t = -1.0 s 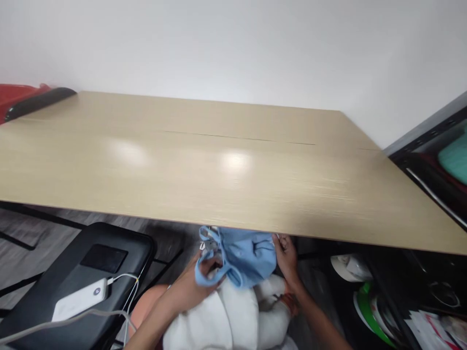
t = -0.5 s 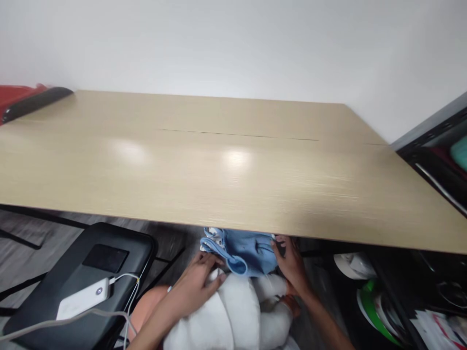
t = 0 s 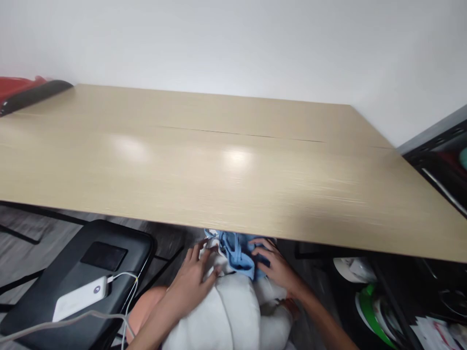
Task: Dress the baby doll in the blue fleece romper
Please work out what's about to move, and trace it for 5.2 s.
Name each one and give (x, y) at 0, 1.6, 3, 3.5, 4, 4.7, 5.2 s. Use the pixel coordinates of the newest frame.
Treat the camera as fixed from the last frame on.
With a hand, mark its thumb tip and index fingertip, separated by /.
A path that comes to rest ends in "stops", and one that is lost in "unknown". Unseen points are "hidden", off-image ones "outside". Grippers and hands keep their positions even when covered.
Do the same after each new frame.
baby doll: (210, 319) (204, 314) hidden (246, 208) (250, 172) (249, 154) (248, 151)
blue fleece romper: (239, 253) (268, 252) stops
left hand: (218, 268)/(219, 247) (198, 264)/(195, 265) unknown
right hand: (256, 263)/(250, 258) outside/(241, 306) unknown

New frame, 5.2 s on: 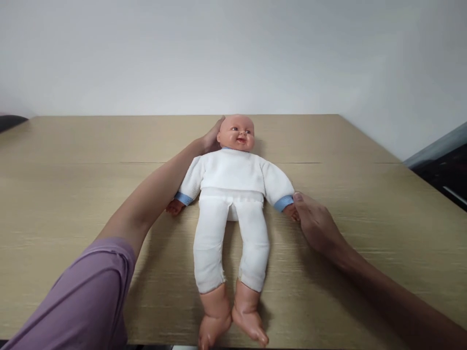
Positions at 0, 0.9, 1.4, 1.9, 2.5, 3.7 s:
blue fleece romper: (274, 347) (274, 347) (274, 347) (274, 347) (232, 322) outside
left hand: (225, 115)/(241, 134) (224, 121)/(226, 133) unknown
right hand: (295, 194)/(298, 216) (289, 197)/(287, 201) outside outside/(225, 319) (233, 315)/(235, 303) outside

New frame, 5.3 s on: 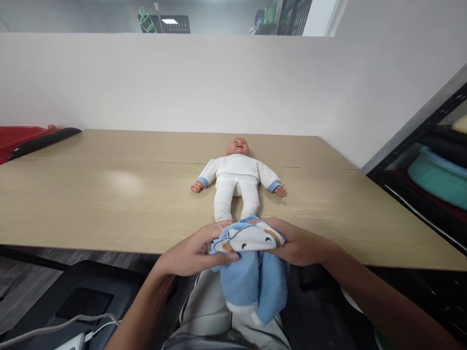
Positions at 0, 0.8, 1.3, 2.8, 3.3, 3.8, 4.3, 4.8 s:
blue fleece romper: (250, 264) hidden (206, 250) (234, 222) (245, 229) (254, 237) (243, 229) (241, 227)
left hand: (242, 263)/(248, 246) (222, 248)/(220, 269) (213, 245)/(212, 242) (225, 220)/(229, 215) (224, 204)/(228, 199) (245, 217)/(246, 216) (254, 240)/(245, 233) (248, 231)/(252, 221)
right hand: (249, 250)/(238, 243) (245, 264)/(250, 275) (235, 257)/(226, 230) unknown

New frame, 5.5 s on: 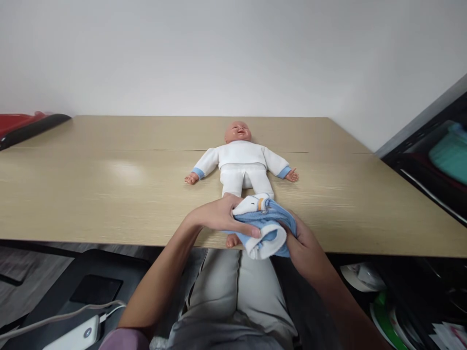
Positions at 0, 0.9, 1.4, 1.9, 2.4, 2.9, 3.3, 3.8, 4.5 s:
blue fleece romper: (263, 226) (276, 239) (269, 225) (264, 201) (253, 183) (256, 187) (249, 187) stops
left hand: (264, 234)/(253, 228) (271, 231)/(265, 219) (266, 214)/(264, 215) (259, 202)/(262, 194) (257, 176)/(255, 170) (240, 197)/(236, 182) (202, 136)/(200, 145) (232, 198)/(230, 186) (232, 190)/(228, 191)
right hand: (274, 217)/(265, 214) (296, 244)/(291, 237) (284, 233)/(282, 226) (285, 197)/(281, 191) (272, 170)/(269, 169) (277, 178)/(269, 170) (261, 167)/(261, 170) (266, 164)/(262, 165) (263, 168)/(263, 173)

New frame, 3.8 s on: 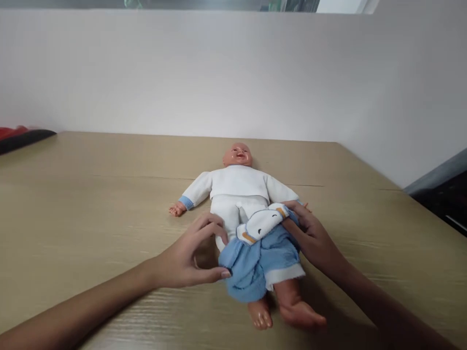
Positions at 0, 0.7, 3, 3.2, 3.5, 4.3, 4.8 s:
baby doll: (239, 197) (239, 197) (248, 207) (250, 205) (251, 206) (248, 202) (246, 200)
blue fleece romper: (260, 253) (256, 254) (249, 233) (252, 231) (250, 231) (249, 227) (245, 225)
left hand: (228, 276)/(226, 250) (230, 260)/(224, 255) (221, 221)/(219, 215) (221, 216)/(224, 211) (221, 220)/(226, 206) (225, 215)/(225, 200) (228, 216)/(226, 203)
right hand: (278, 215)/(271, 212) (274, 221)/(272, 223) (282, 209)/(277, 219) (283, 210)/(286, 220) (282, 223)/(273, 214) (271, 222)/(270, 207) (268, 223)/(264, 208)

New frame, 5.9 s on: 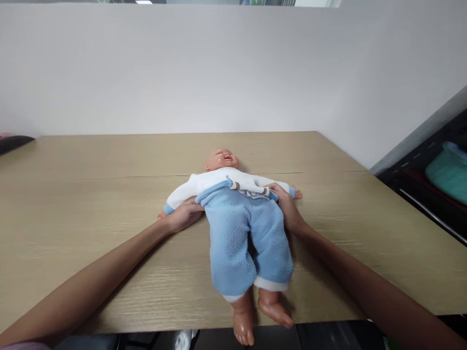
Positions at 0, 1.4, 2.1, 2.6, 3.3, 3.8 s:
baby doll: (239, 197) (225, 193) (227, 192) (224, 193) stops
blue fleece romper: (245, 222) (236, 214) (226, 216) (232, 213) (236, 214) (230, 210)
left hand: (211, 209)/(213, 206) (201, 189)/(198, 190) (192, 193)/(196, 194) (187, 172)/(188, 177) (202, 193)/(187, 182) (189, 194)/(190, 176)
right hand: (262, 198)/(258, 198) (199, 169)/(195, 165) (207, 173)/(193, 163) (193, 178)/(191, 184) (192, 176)/(193, 173) (193, 166)/(193, 165)

